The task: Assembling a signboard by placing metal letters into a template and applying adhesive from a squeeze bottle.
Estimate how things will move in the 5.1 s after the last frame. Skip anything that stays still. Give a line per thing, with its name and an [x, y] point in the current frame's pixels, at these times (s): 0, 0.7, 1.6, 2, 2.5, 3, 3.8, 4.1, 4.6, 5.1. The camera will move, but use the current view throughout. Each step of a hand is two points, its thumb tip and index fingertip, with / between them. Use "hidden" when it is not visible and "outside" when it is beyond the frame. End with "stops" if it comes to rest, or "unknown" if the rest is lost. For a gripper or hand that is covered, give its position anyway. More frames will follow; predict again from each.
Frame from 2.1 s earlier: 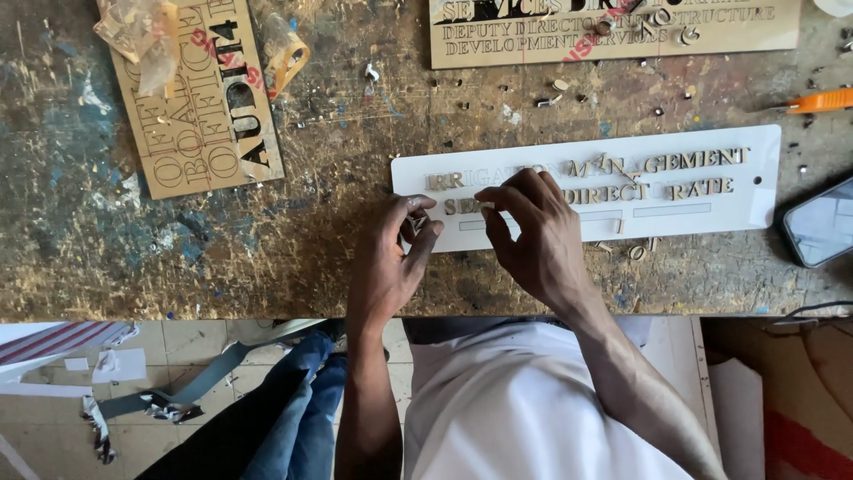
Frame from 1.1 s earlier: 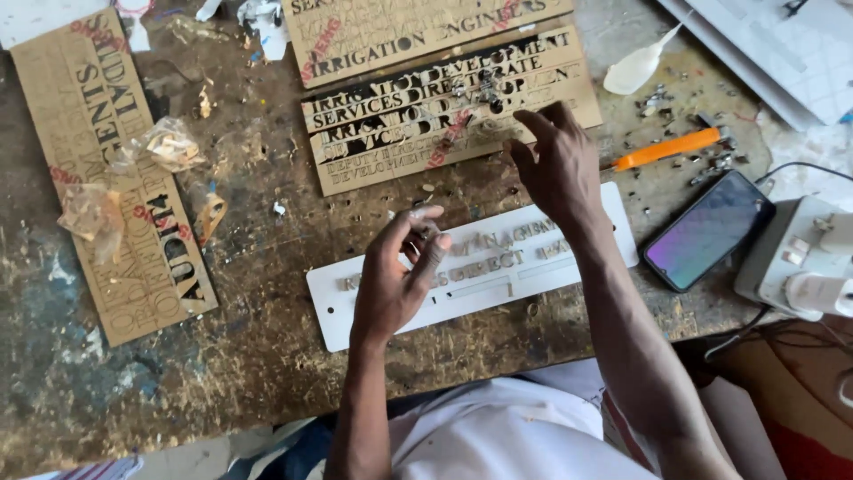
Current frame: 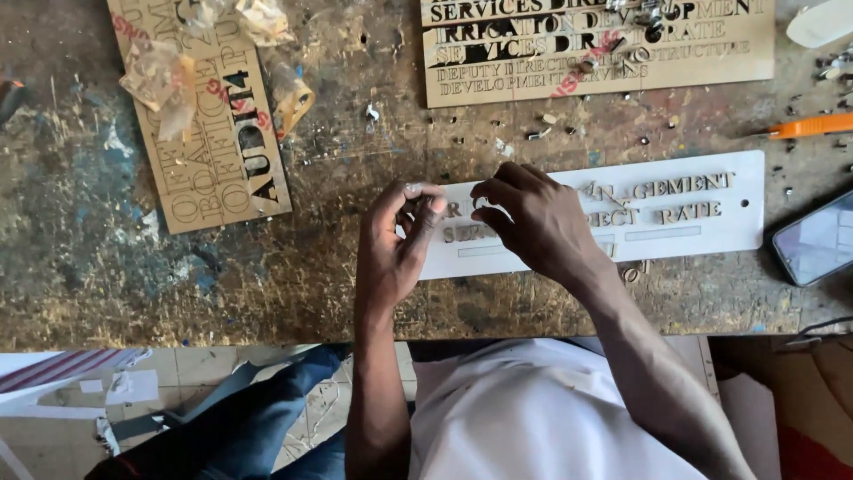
metal letter N: [408, 217] [403, 213] [461, 187] [459, 184] [440, 206] [427, 220] [498, 205] [539, 218] [551, 194] [568, 202]
left hand: [442, 200]/[442, 192] [433, 198]/[437, 191] [490, 179]/[488, 173] [484, 178]/[484, 175] [469, 199]/[469, 193] [459, 206]/[461, 198] [483, 203]/[509, 190] [529, 226]/[530, 183] [528, 202]/[529, 180] [534, 191]/[525, 163]
right hand: [481, 208]/[479, 198] [479, 214]/[473, 205] [626, 112]/[613, 104] [621, 84]/[620, 73] [513, 208]/[511, 192] [495, 211]/[501, 201] [514, 218]/[514, 194] [542, 219]/[537, 210] [559, 199]/[550, 185] [574, 198]/[570, 184]

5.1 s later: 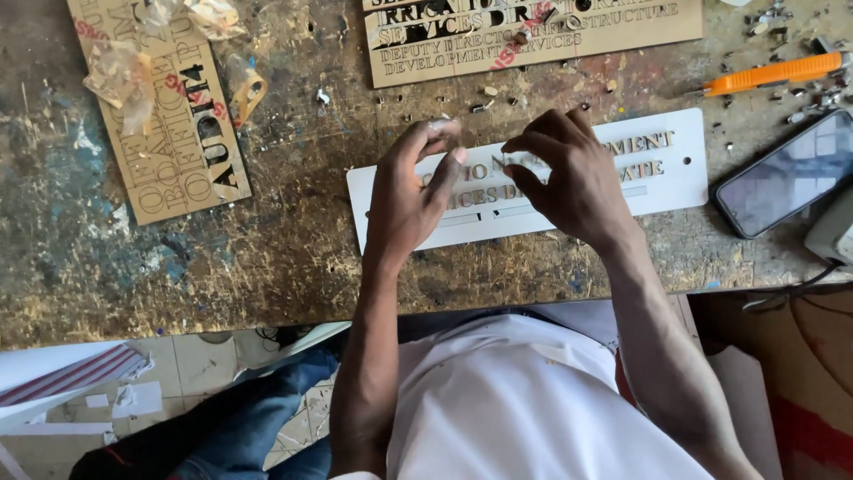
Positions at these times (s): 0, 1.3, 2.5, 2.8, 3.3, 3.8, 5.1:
metal letter I: hidden [521, 197] [413, 183] hidden hidden hidden hidden
metal letter T: hidden hidden hidden hidden [592, 236] [521, 227] [488, 206]
left hand: [465, 153]/[459, 129] [405, 177]/[406, 162] [371, 173]/[373, 161] [399, 178]/[400, 160] [540, 247]/[550, 243] [513, 231]/[511, 214] [376, 200]/[376, 182]
right hand: [515, 163]/[508, 149] [524, 205]/[520, 191] [426, 188]/[418, 180] [486, 179]/[478, 159] [601, 236]/[587, 226] [527, 231]/[521, 222] [482, 208]/[472, 201]

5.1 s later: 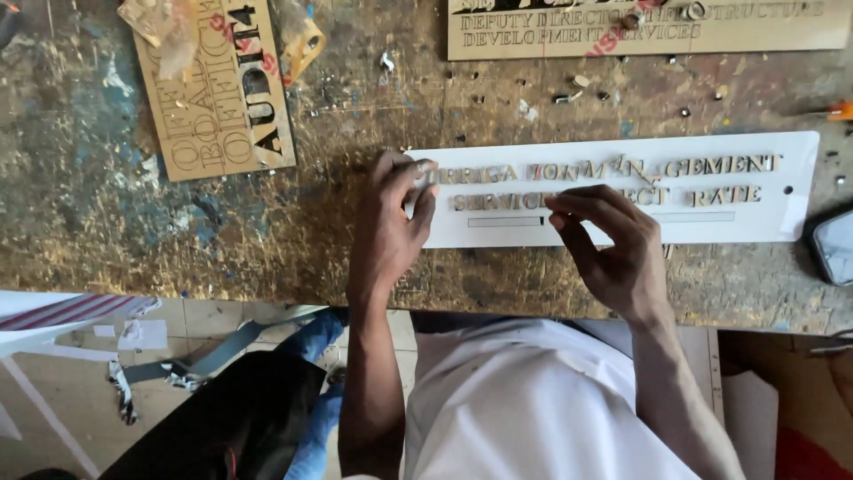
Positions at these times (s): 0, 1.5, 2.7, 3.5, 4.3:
metal letter O: hidden [659, 262] [518, 196] [619, 245] [681, 199]
metal letter T: [548, 208] [506, 174] stops
left hand: [433, 189]/[437, 170] [621, 273]/[646, 259] [527, 207]/[518, 184] [613, 256]/[614, 236] [614, 235]/[615, 227]
right hand: [555, 217]/[546, 208] [672, 269]/[665, 250] [571, 200]/[566, 177] [630, 254]/[627, 239] [693, 207]/[683, 195]

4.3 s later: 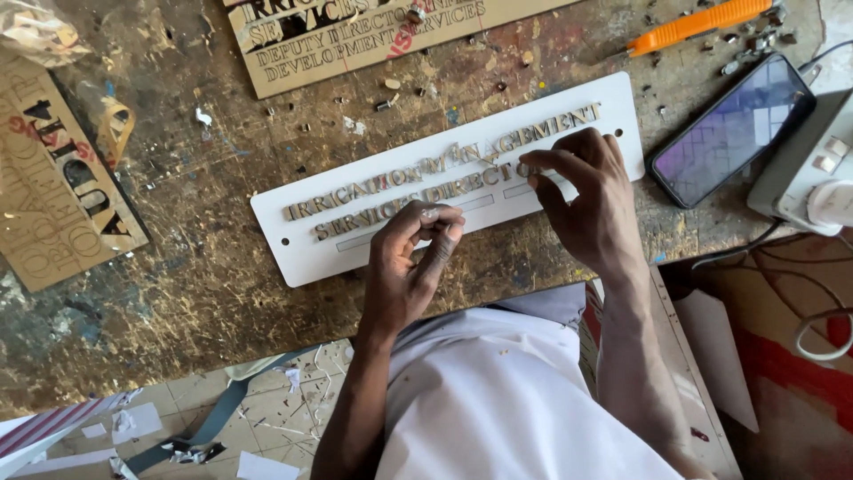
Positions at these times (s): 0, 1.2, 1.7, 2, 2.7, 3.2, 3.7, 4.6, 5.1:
left hand: [458, 227]/[462, 216] [422, 216]/[429, 208] [422, 213]/[429, 205] [417, 216]/[425, 207] [412, 216]/[419, 205] [355, 215]/[361, 196] [266, 250]/[264, 238] [359, 277]/[341, 255] [373, 275]/[328, 236]
right hand: [538, 174]/[524, 165] [499, 152]/[495, 159] [504, 145]/[507, 148] [497, 148]/[504, 151] [498, 148]/[492, 141] [510, 142]/[507, 137] [556, 181]/[550, 181] [524, 230]/[523, 220] [500, 238]/[493, 236]

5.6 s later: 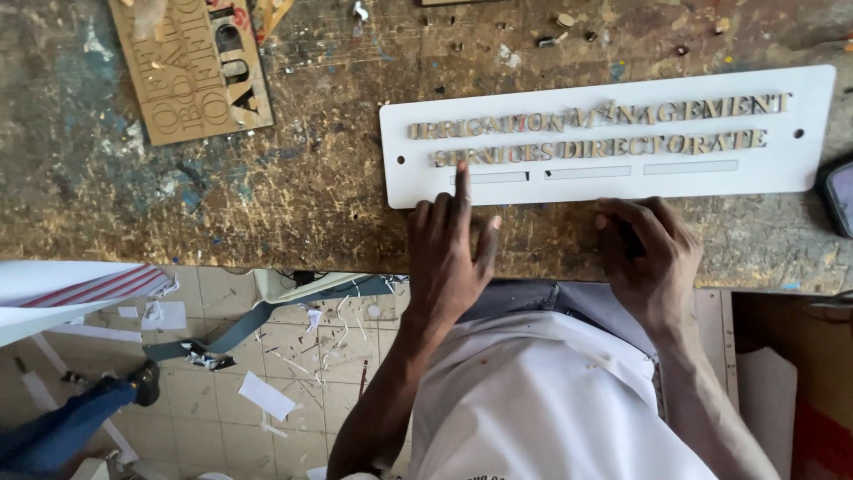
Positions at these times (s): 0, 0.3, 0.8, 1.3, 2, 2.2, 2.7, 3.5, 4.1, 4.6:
left hand: [497, 219]/[461, 167] [465, 203]/[446, 163] [455, 207]/[458, 187] [570, 216]/[583, 201] [576, 219]/[580, 210] [574, 220]/[581, 210] [573, 221]/[579, 207] [398, 153]/[396, 133] [403, 147]/[403, 132] [401, 148]/[405, 133]
right hand: [605, 218]/[602, 204] [515, 247]/[500, 173] [526, 246]/[531, 164] [584, 246]/[607, 163] [661, 232]/[694, 163] [689, 234]/[734, 165] [683, 209]/[677, 182] [482, 209]/[478, 138] [500, 218]/[498, 146] [544, 210]/[566, 137]

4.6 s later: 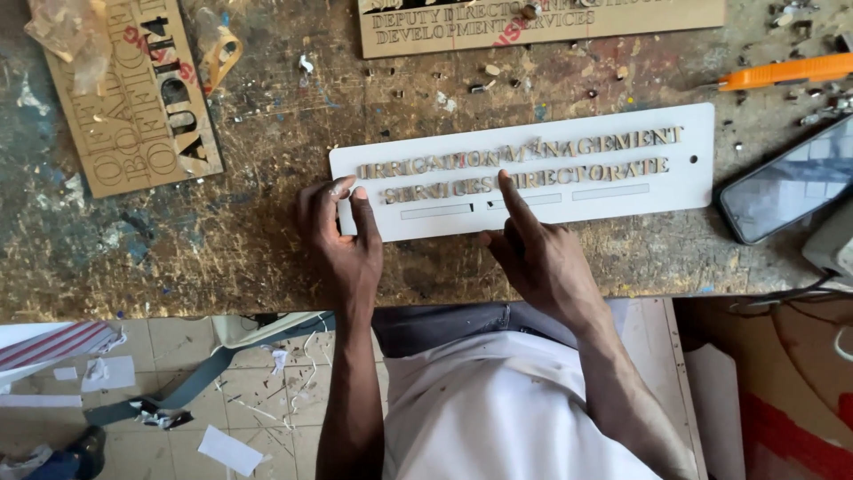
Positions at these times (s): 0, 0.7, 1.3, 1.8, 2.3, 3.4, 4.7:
left hand: [352, 189]/[354, 176] [360, 195]/[361, 176] [365, 197]/[359, 179] [362, 199]/[355, 179] [362, 199]/[360, 183] [361, 203]/[357, 188] [367, 206]/[345, 174]
right hand: [490, 238]/[502, 173] [547, 231]/[573, 169] [660, 202]/[701, 157] [664, 201]/[680, 176] [659, 202]/[661, 186] [673, 201]/[694, 180] [690, 198]/[715, 190]

